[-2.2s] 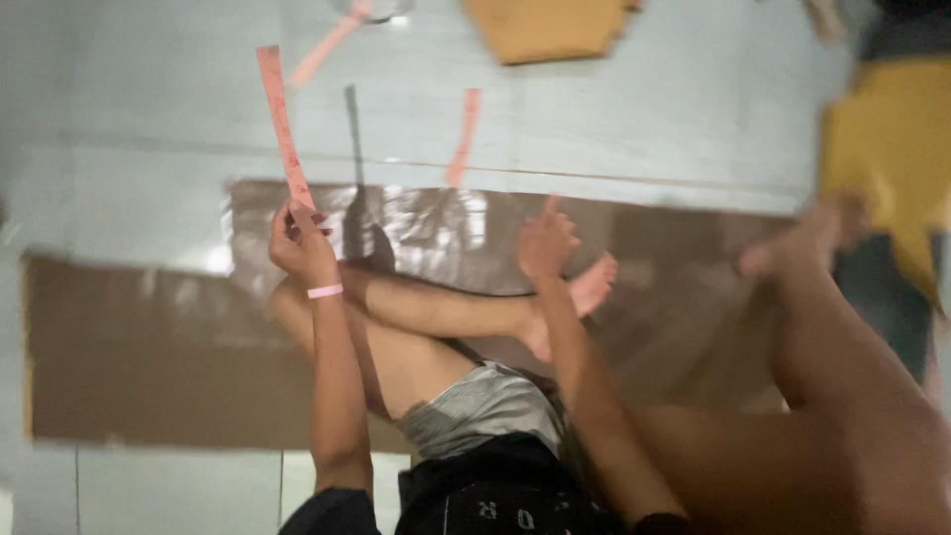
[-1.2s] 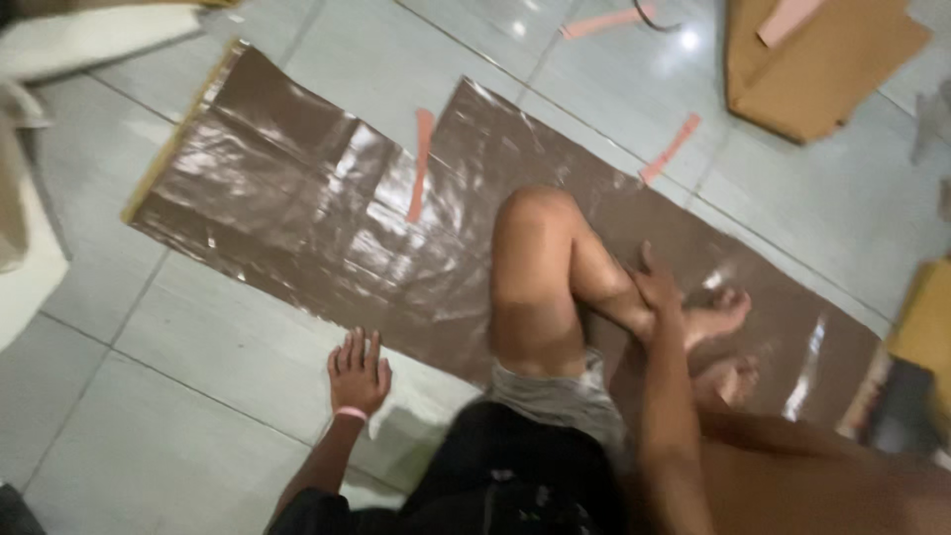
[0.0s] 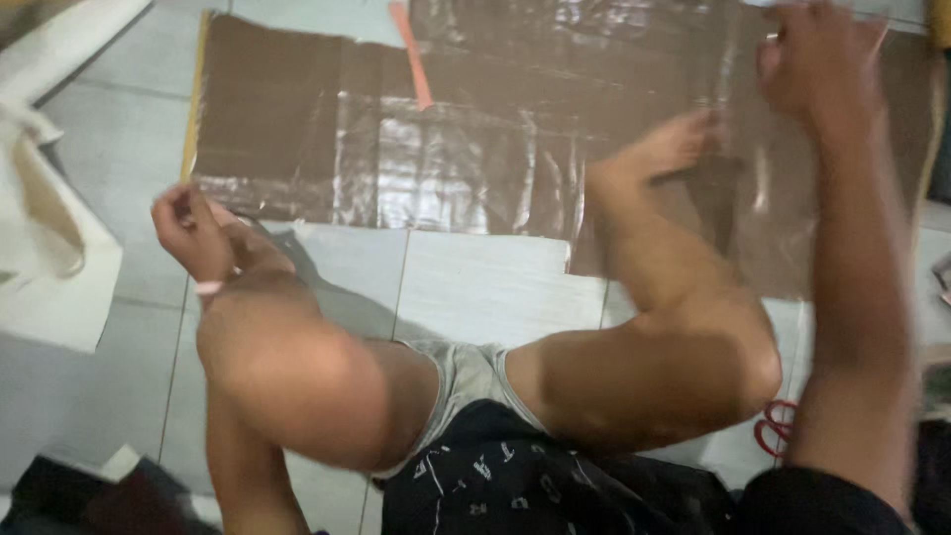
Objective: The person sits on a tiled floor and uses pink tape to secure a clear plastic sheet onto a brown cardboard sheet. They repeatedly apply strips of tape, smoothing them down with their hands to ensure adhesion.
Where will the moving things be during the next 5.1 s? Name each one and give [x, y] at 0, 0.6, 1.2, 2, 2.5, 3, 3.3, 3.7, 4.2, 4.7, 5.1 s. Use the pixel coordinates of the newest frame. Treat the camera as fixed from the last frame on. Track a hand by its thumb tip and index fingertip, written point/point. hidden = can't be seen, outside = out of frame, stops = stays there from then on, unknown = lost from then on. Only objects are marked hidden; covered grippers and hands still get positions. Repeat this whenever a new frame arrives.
pink paper strip: [413, 55] [413, 55] [413, 55] [413, 55] [326, 54] [249, 69] [223, 75] [205, 41] [202, 19] [202, 18] [192, 14]
left hand: [195, 188]/[187, 178] [302, 199]/[300, 174] [251, 211]/[246, 196] [287, 102]/[293, 80] [292, 54]/[308, 43] [236, 83]/[239, 69] [220, 67]/[219, 50] [180, 93]/[145, 19] [187, 93]/[166, 9] [195, 92]/[182, 5] [190, 90]/outside
right hand: [769, 54]/[782, 28] [685, 229]/[726, 207] [704, 204]/[732, 185] [579, 248]/[599, 229] [553, 254]/[571, 233] [573, 216]/[604, 207] [430, 209]/[445, 202] [283, 169]/[283, 149] [219, 102]/[226, 28] [217, 107]/[228, 33] [211, 107]/[221, 33]

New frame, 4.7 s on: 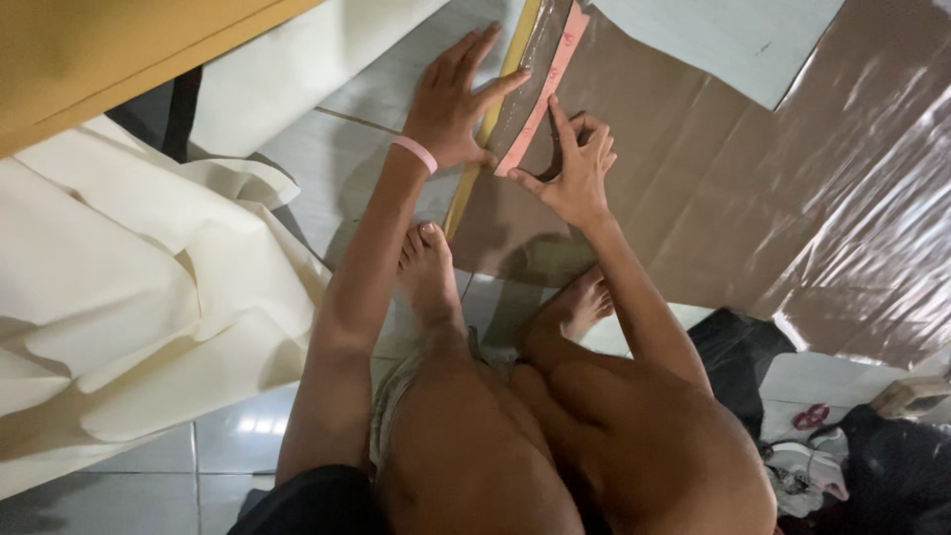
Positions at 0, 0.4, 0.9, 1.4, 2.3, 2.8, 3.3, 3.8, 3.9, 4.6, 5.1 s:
pink paper strip: [547, 92] [537, 88] [532, 88] [525, 90] [497, 86] [489, 75] [505, 71] [517, 78] [515, 78] [512, 73] [433, 48]
left hand: [492, 165]/[526, 73] [493, 167]/[523, 68] [491, 176]/[530, 63] [487, 176]/[524, 66] [482, 175]/[507, 114] [481, 168]/[503, 133] [510, 113]/[511, 93] [484, 119]/[524, 57] [470, 142]/[520, 56] [466, 150]/[520, 60] [432, 77]/[416, 50]
right hand: [510, 182]/[555, 102] [504, 182]/[544, 99] [503, 184]/[539, 101] [497, 187]/[532, 104] [483, 169]/[469, 164] [473, 182]/[466, 186] [567, 2]/outside [610, 32]/[597, 6] [597, 39]/[586, 9] [495, 219]/[479, 198] [566, 207]/[554, 190]

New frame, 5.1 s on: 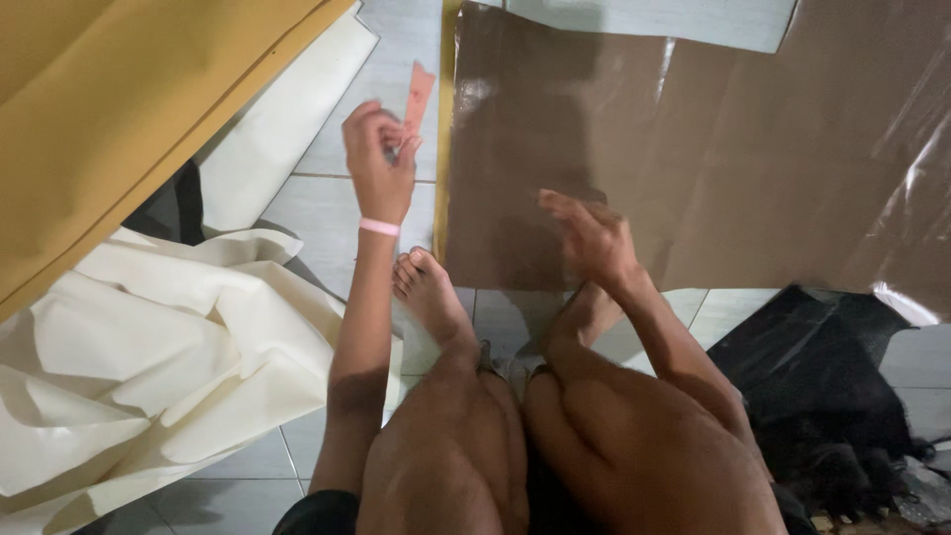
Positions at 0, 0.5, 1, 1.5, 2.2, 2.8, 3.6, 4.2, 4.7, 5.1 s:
pink paper strip: [413, 116] [513, 136] [513, 132] [510, 139] [508, 140] [539, 133] [516, 146] [518, 150] [524, 146] [496, 141]
left hand: [422, 138]/[401, 122] [506, 195]/[507, 191] [494, 193]/[501, 111] [493, 202]/[507, 115] [492, 211]/[503, 114] [529, 208]/[543, 175] [534, 191]/[542, 161] [516, 182]/[511, 134] [506, 208]/[528, 143] [498, 191]/[501, 160]
right hand: [568, 216]/[548, 203] [602, 193]/[595, 191] [504, 216]/[524, 154] [502, 223]/[519, 163] [502, 223]/[517, 163] [526, 207]/[504, 204] [538, 101]/[527, 93] [569, 119]/[549, 104] [541, 262]/[520, 252] [572, 257]/[553, 250]

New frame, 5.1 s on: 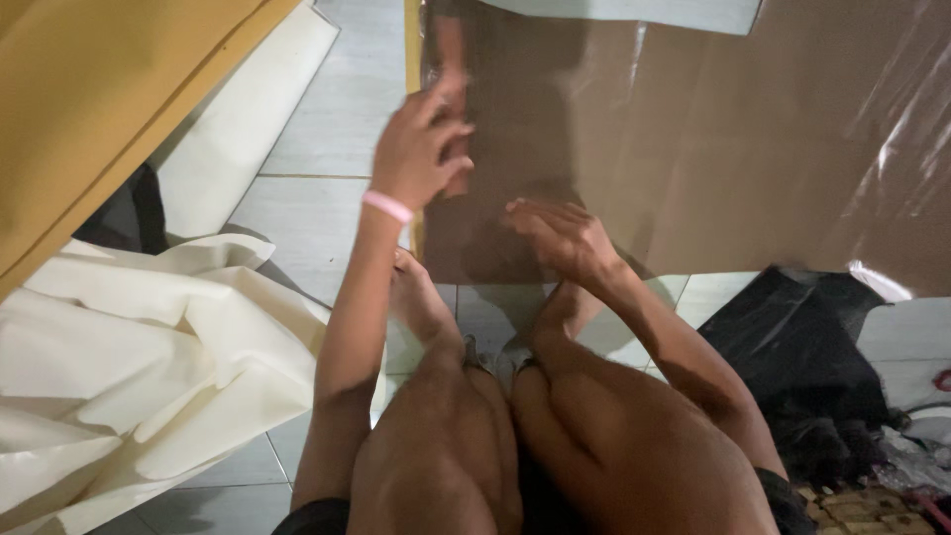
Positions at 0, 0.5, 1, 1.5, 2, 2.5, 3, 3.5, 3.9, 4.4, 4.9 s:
pink paper strip: [453, 104] [493, 146] [524, 139] [516, 146] [517, 122] [525, 94] [519, 92] [509, 93] [518, 77] [526, 87] [515, 103]
left hand: [458, 159]/[459, 125] [490, 176]/[496, 174] [496, 170]/[494, 137] [529, 180]/[502, 146] [510, 155]/[499, 119] [506, 164]/[515, 76] [504, 166]/[512, 73] [498, 169]/[505, 70] [511, 145]/[515, 95] [520, 180]/[531, 147] [511, 168]/[529, 137]
right hand: [538, 227]/[519, 220] [596, 192]/[590, 189] [515, 223]/[537, 169] [586, 193]/[575, 182] [562, 191]/[567, 175] [517, 187]/[534, 130] [513, 186]/[527, 129] [505, 184]/[518, 126] [524, 170]/[538, 121] [519, 185]/[495, 179] [535, 108]/[513, 97]

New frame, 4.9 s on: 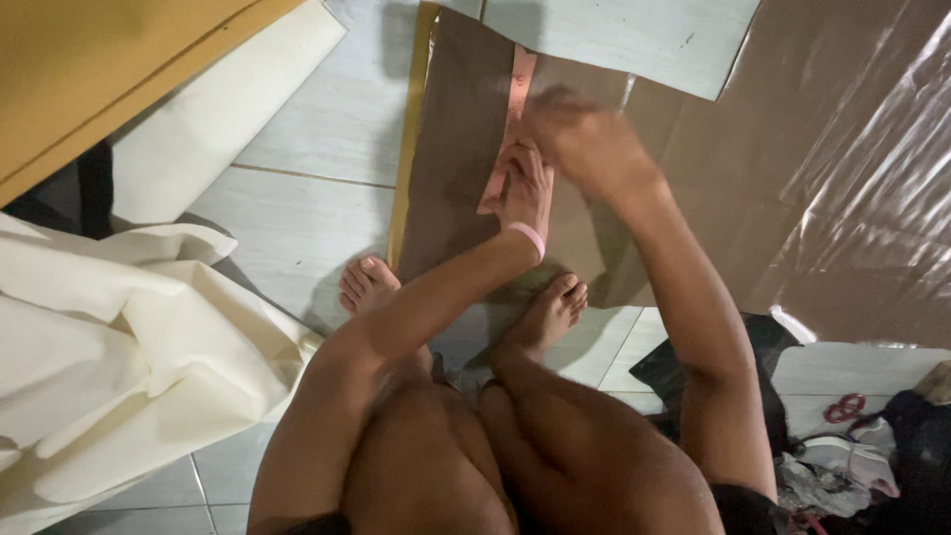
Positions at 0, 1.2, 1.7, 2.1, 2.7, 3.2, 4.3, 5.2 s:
pink paper strip: [511, 125] [514, 104] [525, 118] [518, 117] [521, 114] [472, 126] [536, 155] [499, 157]
left hand: [497, 189]/[519, 161] [510, 143]/[514, 87] [492, 181]/[522, 100] [492, 188]/[522, 93] [489, 184]/[516, 96] [480, 186]/[490, 122] [446, 204]/[464, 183] [515, 220]/[508, 168]
right hand: [540, 141]/[520, 126] [583, 97]/[566, 67] [529, 245]/[512, 228] [542, 238]/[520, 228] [553, 216]/[531, 203] [620, 188]/[614, 178] [607, 299]/[618, 283] [705, 315]/[715, 307]

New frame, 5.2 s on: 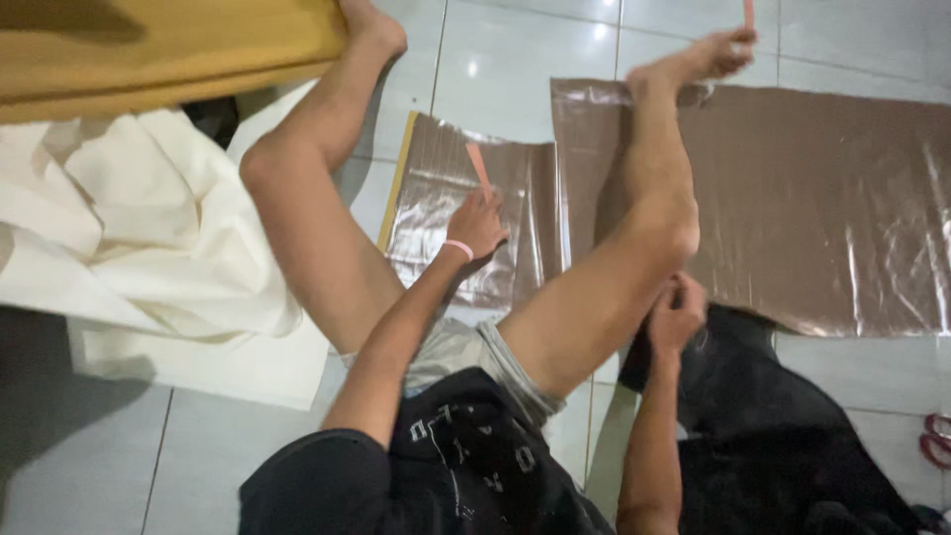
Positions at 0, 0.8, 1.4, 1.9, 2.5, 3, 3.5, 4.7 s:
pink paper strip: [484, 181] [456, 151] [458, 136] [458, 134] [458, 137] [457, 136] [462, 139] [463, 150]
left hand: [505, 234]/[495, 198] [447, 178]/[445, 135] [450, 188]/[457, 126] [450, 192]/[455, 125] [452, 192]/[456, 129] [454, 193]/[456, 131] [465, 181]/[466, 161] [476, 186]/[484, 162]
right hand: [671, 284]/[675, 274] [475, 199]/[480, 158] [458, 195]/[466, 151] [462, 196]/[466, 154] [461, 195]/[466, 158] [458, 194]/[465, 156] [477, 181]/[486, 154] [463, 97]/[457, 95]

